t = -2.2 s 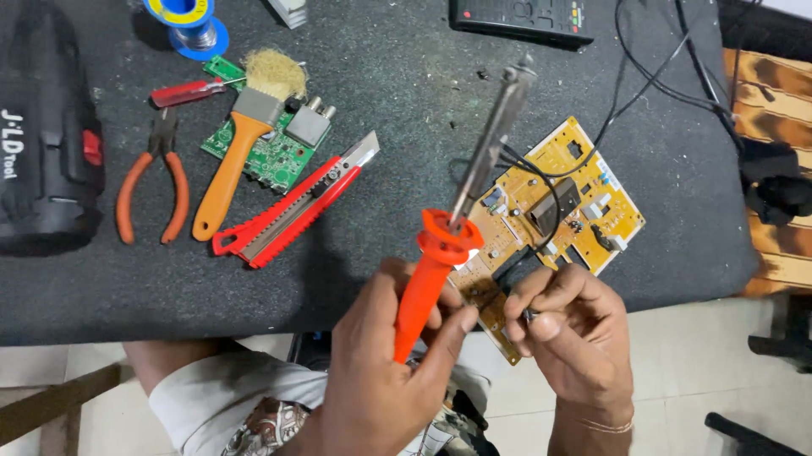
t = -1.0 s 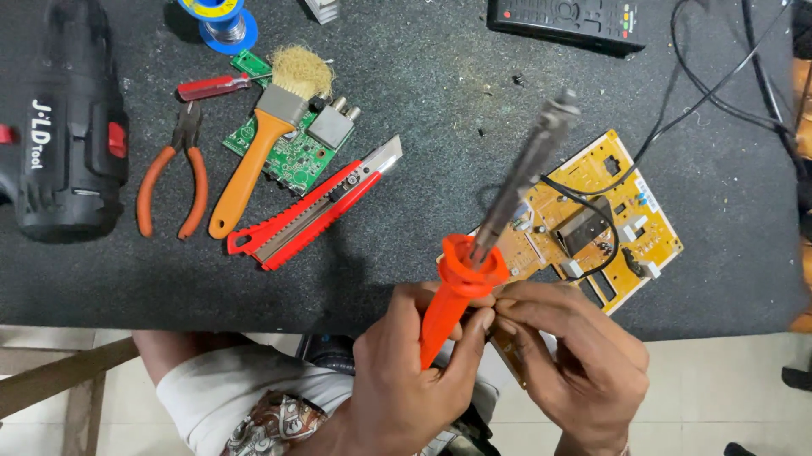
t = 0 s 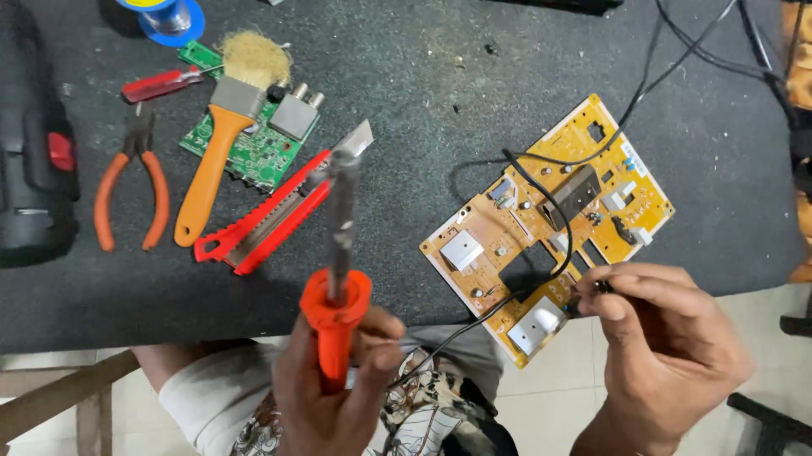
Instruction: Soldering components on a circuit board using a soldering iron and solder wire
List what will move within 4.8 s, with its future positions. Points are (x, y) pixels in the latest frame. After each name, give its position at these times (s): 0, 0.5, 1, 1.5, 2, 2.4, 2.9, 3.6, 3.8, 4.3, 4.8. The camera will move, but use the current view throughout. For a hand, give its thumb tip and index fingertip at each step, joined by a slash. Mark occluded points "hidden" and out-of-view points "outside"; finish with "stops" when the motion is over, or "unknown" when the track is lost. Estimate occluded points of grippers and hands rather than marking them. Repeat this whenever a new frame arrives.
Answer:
orange-handled soldering iron: (336, 299) (115, 320) (366, 207) (478, 256) (491, 216) (490, 168) (473, 137) (437, 105) (448, 120) (467, 147) (461, 149)
small black electronic component: (600, 288) (563, 305) (535, 296) (531, 300) (572, 322) (575, 306) (590, 321) (542, 298) (538, 290) (529, 297) (522, 295)
left hand: (390, 350)/(366, 297) (146, 298)/(200, 336) (446, 289)/(406, 263) (491, 314)/(436, 294) (483, 297)/(448, 221) (477, 298)/(438, 230) (487, 284)/(428, 224) (489, 236)/(430, 202) (479, 292)/(441, 208) (457, 278)/(428, 222) (453, 275)/(431, 224)
right hand: (604, 300)/(625, 288) (563, 318)/(572, 316) (538, 302)/(540, 294) (535, 302)/(537, 291) (571, 330)/(570, 308) (579, 306)/(592, 305) (590, 328)/(604, 325) (553, 305)/(545, 292) (548, 296)/(540, 285) (538, 301)/(528, 291) (533, 297)/(526, 291)

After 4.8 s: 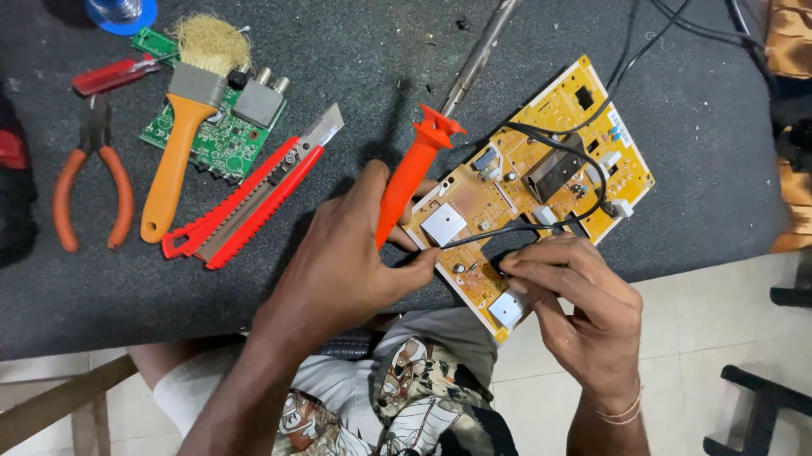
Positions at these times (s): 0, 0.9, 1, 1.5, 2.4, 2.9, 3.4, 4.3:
orange-handled soldering iron: (435, 129) (440, 131) (441, 131) (444, 131) (444, 136) (401, 278) (407, 325) (363, 329)
small black electronic component: (505, 275) (492, 268) (490, 269) (490, 271) (491, 273) (568, 265) (519, 253) (438, 241)
left hand: (435, 260)/(409, 209) (438, 259)/(387, 225) (438, 259)/(389, 222) (439, 261)/(387, 220) (460, 263)/(392, 222) (378, 361)/(349, 301) (384, 375)/(365, 339) (341, 381)/(327, 343)
right hand: (516, 277)/(509, 271) (507, 266)/(501, 264) (508, 266)/(500, 263) (521, 264)/(490, 270) (498, 275)/(500, 274) (560, 270)/(597, 260) (518, 262)/(536, 251) (454, 240)/(450, 238)

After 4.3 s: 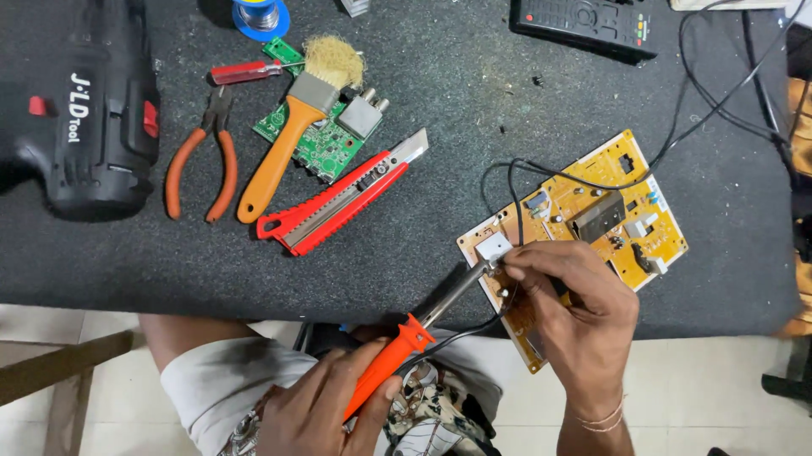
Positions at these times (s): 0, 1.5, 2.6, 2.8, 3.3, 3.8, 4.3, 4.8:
orange-handled soldering iron: (415, 334) (424, 333) (437, 330) (437, 327) (443, 324) (441, 324) (431, 317) (438, 322)
left hand: (390, 381)/(379, 342) (389, 369)/(390, 339) (380, 357)/(399, 330) (352, 362)/(395, 325) (379, 347)/(405, 325) (414, 350)/(412, 325) (407, 339)/(401, 318) (419, 351)/(408, 325)

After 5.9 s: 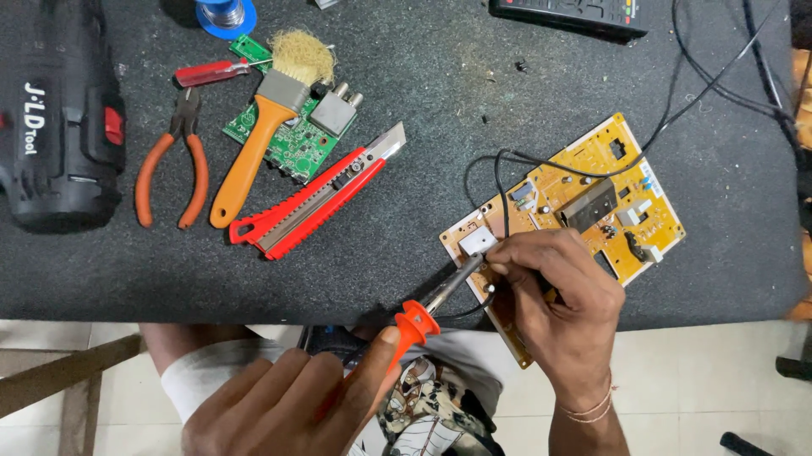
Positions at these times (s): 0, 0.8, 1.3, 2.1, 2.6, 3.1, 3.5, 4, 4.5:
orange-handled soldering iron: (416, 322) (413, 319) (412, 316) (409, 314) (397, 303) (400, 295) (382, 264) (432, 169) (357, 160)
small black electronic component: (485, 258) (484, 257) (486, 256) (487, 257) (491, 255) (520, 272) (573, 321) (537, 311) (532, 305)
left hand: (392, 343)/(388, 330) (386, 346)/(386, 328) (383, 352)/(383, 324) (384, 350)/(377, 320) (379, 338)/(362, 309) (380, 336)/(363, 303) (362, 308)/(344, 276) (420, 223)/(395, 180) (371, 246)/(380, 215)
right hand: (509, 258)/(496, 263) (507, 254)/(497, 261) (505, 253)/(497, 259) (501, 255)/(497, 257) (507, 257)/(505, 263) (523, 284)/(535, 276) (583, 330)/(589, 321) (546, 319)/(546, 306) (540, 312)/(537, 302)

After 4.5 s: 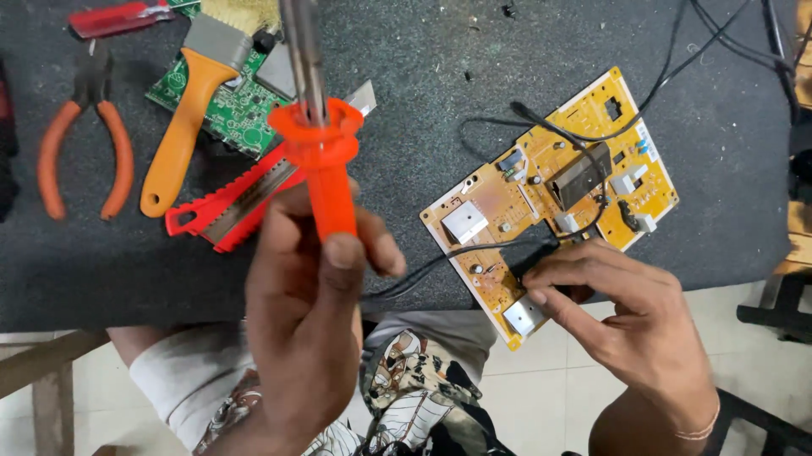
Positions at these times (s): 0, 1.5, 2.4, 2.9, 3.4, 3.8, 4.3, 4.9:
orange-handled soldering iron: (317, 137) (466, 159) (471, 158) (473, 162) stops
large yellow circuit board with green underside: (549, 205) (544, 211) (541, 217) stops
small black electronic component: (524, 288) (514, 272) (503, 271) (503, 275) (503, 271) (503, 270) hidden hidden
left hand: (340, 245)/(351, 202) (428, 226)/(425, 220) (438, 224)/(428, 212) (434, 224)/(431, 219) stops
right hand: (532, 295)/(529, 284) (523, 273)/(519, 266) (533, 267)/(512, 272) (507, 291)/(504, 263) (516, 271)/(510, 264) (514, 268)/(510, 264) (522, 267)/(507, 280) (519, 275)/(507, 273)

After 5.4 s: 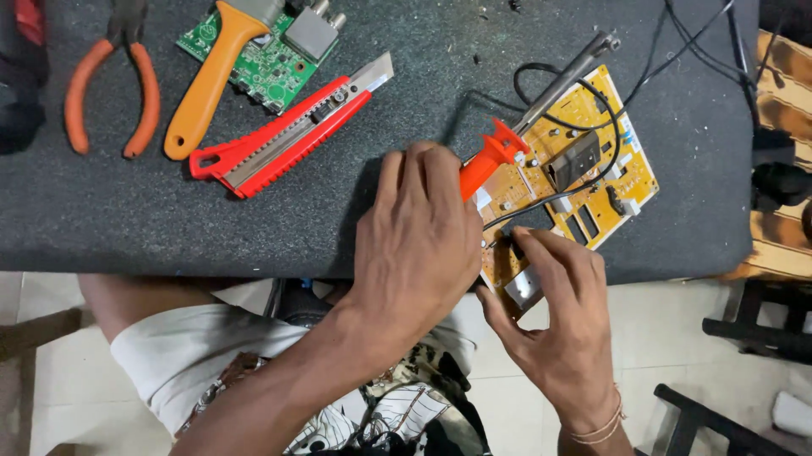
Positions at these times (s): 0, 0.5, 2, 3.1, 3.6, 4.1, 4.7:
orange-handled soldering iron: (504, 144) (495, 114) (470, 105) outside outside outside outside
large yellow circuit board with green underside: (551, 194) (545, 197) (546, 200) (590, 197) outside (502, 213) (453, 215)
left hand: (458, 198)/(452, 183) (473, 187)/(449, 164) (453, 177)/(434, 168) outside outside outside (316, 46)/(290, 37)
right hand: (483, 284)/(519, 236) (491, 279)/(514, 247) (485, 289)/(519, 237) (556, 306)/(569, 246) outside (663, 259)/(614, 225) (600, 240)/(556, 217)

